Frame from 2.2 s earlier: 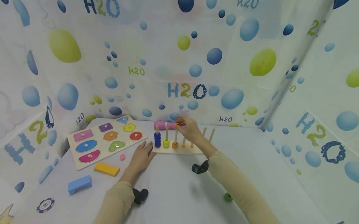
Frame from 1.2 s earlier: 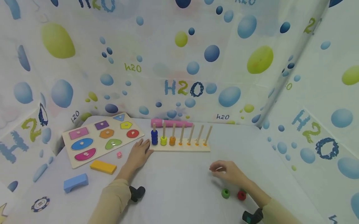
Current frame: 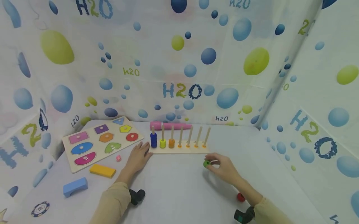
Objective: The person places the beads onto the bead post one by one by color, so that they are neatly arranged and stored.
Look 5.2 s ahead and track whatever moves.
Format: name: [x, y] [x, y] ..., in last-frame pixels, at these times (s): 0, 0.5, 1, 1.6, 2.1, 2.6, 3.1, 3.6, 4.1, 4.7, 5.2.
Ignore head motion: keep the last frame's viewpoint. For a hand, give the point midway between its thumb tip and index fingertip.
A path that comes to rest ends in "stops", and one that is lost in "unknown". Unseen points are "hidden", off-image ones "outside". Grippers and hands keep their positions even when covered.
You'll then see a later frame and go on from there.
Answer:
green bead: [206, 164] [188, 133] [183, 125] [180, 145] stops
green bead: hidden hidden hidden hidden hidden [245, 189] [245, 189] [243, 189] [224, 168] [190, 129] [183, 125]
right hand: [201, 162] [183, 131] [178, 125] [181, 125] [206, 148] [228, 168] [243, 185] [239, 188] [220, 167] [186, 128] [178, 124]

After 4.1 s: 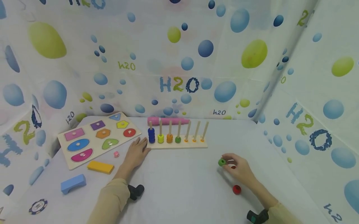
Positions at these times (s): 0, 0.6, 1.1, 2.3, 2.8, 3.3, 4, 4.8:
green bead: [222, 162] [187, 125] [181, 121] [178, 137] stops
red bead: [233, 167] [233, 167] [233, 167] [233, 167] [233, 169] [231, 169] [202, 129] [190, 121]
right hand: [218, 161] [184, 124] [176, 119] [215, 144] [227, 166] [226, 166] [198, 127] [186, 119]

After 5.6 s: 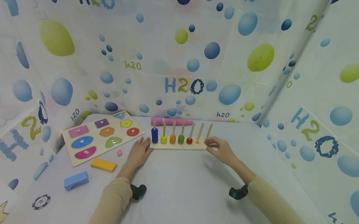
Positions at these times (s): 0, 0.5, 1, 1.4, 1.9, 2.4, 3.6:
red bead: [239, 194] [239, 194] [239, 192] [228, 177] [204, 140] [195, 122] [191, 137]
right hand: [202, 144] [226, 180] [230, 191] [219, 173] [197, 139] [188, 119] unknown

